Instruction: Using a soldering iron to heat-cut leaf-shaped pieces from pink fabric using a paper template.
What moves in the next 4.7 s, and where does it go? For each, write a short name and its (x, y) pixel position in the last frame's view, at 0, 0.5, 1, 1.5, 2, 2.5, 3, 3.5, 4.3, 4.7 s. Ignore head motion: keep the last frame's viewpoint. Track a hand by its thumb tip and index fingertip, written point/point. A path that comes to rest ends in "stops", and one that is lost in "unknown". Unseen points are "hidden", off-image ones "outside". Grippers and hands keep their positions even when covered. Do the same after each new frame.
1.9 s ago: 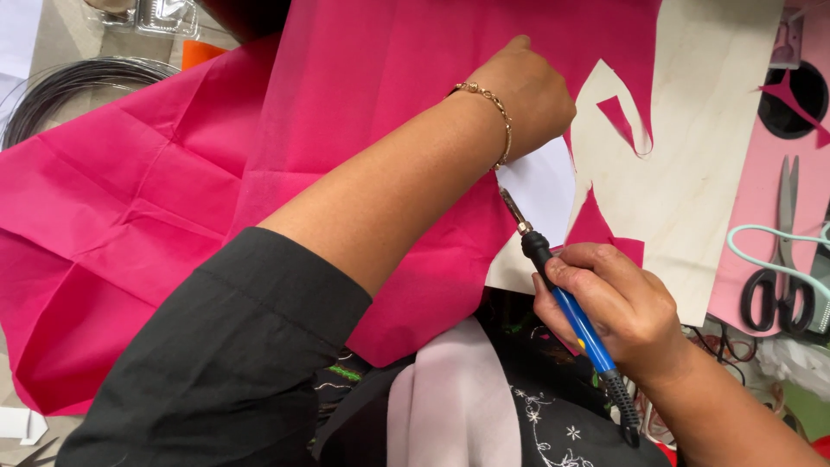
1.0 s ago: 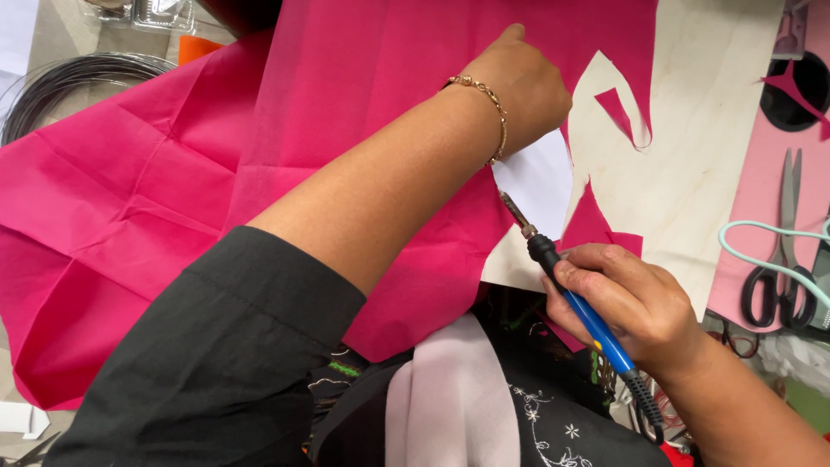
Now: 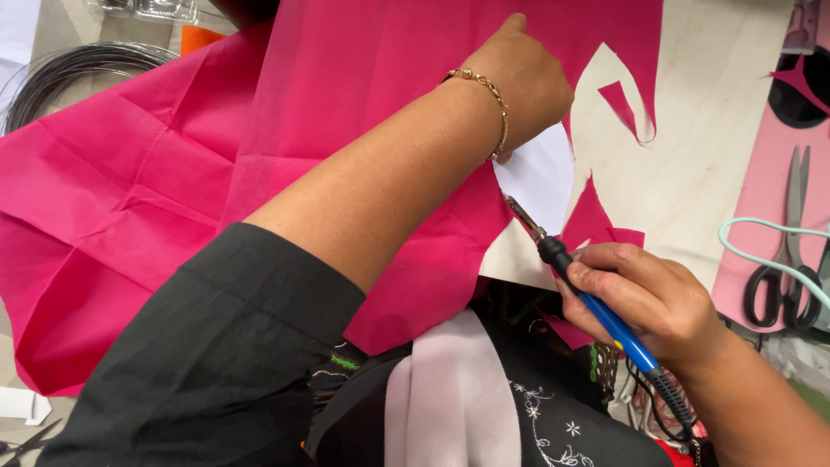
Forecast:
blue and black soldering iron: (589, 300) (596, 302) (601, 302) (608, 304) (613, 308) (614, 312) (615, 312) (620, 316) (627, 318) (632, 320)
left hand: (497, 157)/(514, 125) (495, 153)/(511, 124) (508, 188)/(512, 137) (504, 184)/(502, 134) (500, 185)/(501, 135) (484, 166)/(495, 143) (510, 193)/(501, 156) (501, 160)/(492, 157) (494, 146)/(489, 161) (493, 145)/(489, 154)
right hand: (562, 274)/(579, 272) (570, 278)/(586, 275) (574, 285)/(593, 275) (581, 289)/(598, 280) (586, 294)/(605, 282) (589, 300)/(608, 289) (591, 297)/(607, 286) (592, 303)/(611, 289) (599, 309)/(617, 290) (604, 312)/(620, 293)

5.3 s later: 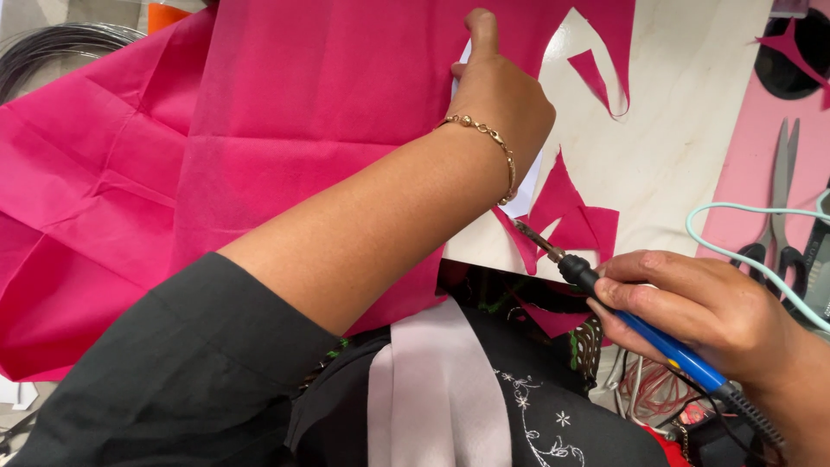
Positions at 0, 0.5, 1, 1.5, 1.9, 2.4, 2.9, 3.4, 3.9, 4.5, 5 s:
blue and black soldering iron: (625, 314) (636, 316) (662, 281) (679, 249) (680, 243) (686, 234) (682, 228) (686, 222) (690, 218) (696, 216) (700, 214)
left hand: (492, 158)/(483, 141) (491, 161)/(480, 142) (496, 159)/(480, 144) (497, 172)/(488, 145) (500, 167)/(483, 151) (497, 187)/(498, 146) (499, 186)/(497, 143) (497, 182)/(500, 140) (493, 184)/(494, 139) stops
right hand: (596, 305)/(612, 287) (604, 309)/(619, 291) (618, 280)/(637, 267) (634, 254)/(660, 244) (634, 249)/(660, 248) (644, 241)/(664, 238) (640, 236)/(662, 233) (646, 234)/(667, 224) (651, 228)/(679, 219) (658, 220)/(681, 215) (659, 221)/(677, 216)

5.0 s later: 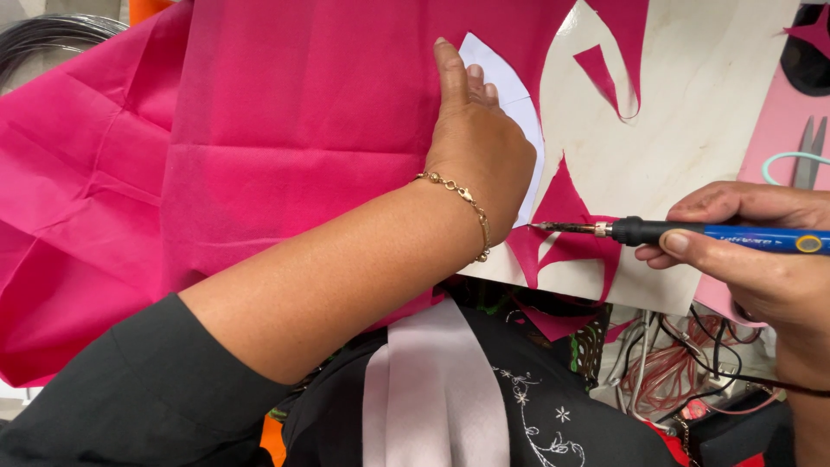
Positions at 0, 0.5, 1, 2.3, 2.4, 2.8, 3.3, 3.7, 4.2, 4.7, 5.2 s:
blue and black soldering iron: (709, 235) (718, 235) (701, 265) outside outside (807, 96) outside outside outside outside outside
left hand: (491, 195)/(490, 146) (492, 191)/(491, 142) (496, 198)/(492, 143) (466, 100)/(471, 137) (467, 97)/(475, 135) (528, 195)/(498, 166) (579, 222)/(518, 119) (588, 230)/(514, 119) (579, 238)/(519, 128) stops
right hand: (665, 240)/(684, 236) (681, 243)/(692, 229) (665, 271)/(682, 260) (803, 186)/outside (785, 196)/outside (745, 40)/(825, 28) outside outside outside outside outside

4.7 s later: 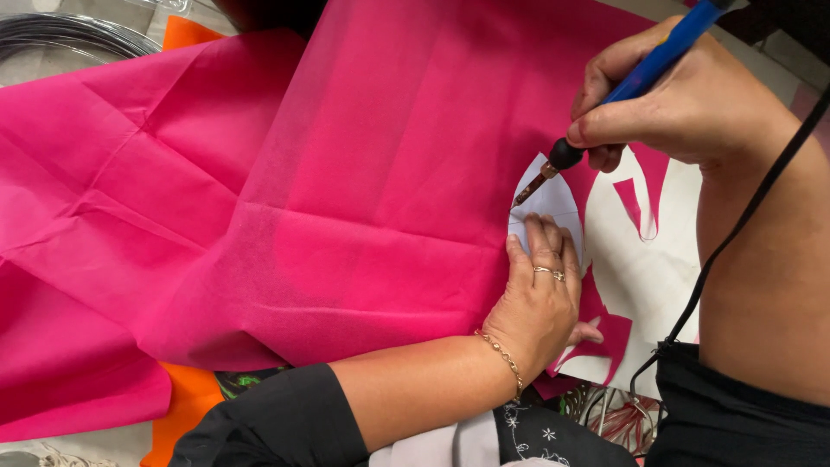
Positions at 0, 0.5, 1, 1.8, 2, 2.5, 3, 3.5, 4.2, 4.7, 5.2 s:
blue and black soldering iron: (616, 101) (612, 101) (613, 93) (617, 85) (620, 82) (625, 77) (630, 72) (638, 66) (643, 61) (650, 55) (655, 52)
left hand: (602, 335)/(566, 235) (604, 335)/(566, 234) (603, 336)/(565, 236) (613, 326)/(562, 234) (616, 323)/(562, 236) (626, 314)/(563, 238) (627, 313)/(563, 216) (631, 308)/(562, 213) (631, 300)/(556, 205) (631, 297)/(552, 202) (631, 289)/(551, 192)
right hand: (573, 134)/(586, 135) (571, 137)/(582, 138) (574, 126)/(587, 124) (579, 112)/(592, 112) (583, 111)/(593, 109) (589, 104)/(599, 102) (593, 100)/(604, 96) (603, 93)/(617, 84) (607, 88)/(617, 82) (618, 81)/(622, 78) (619, 79)/(621, 77)

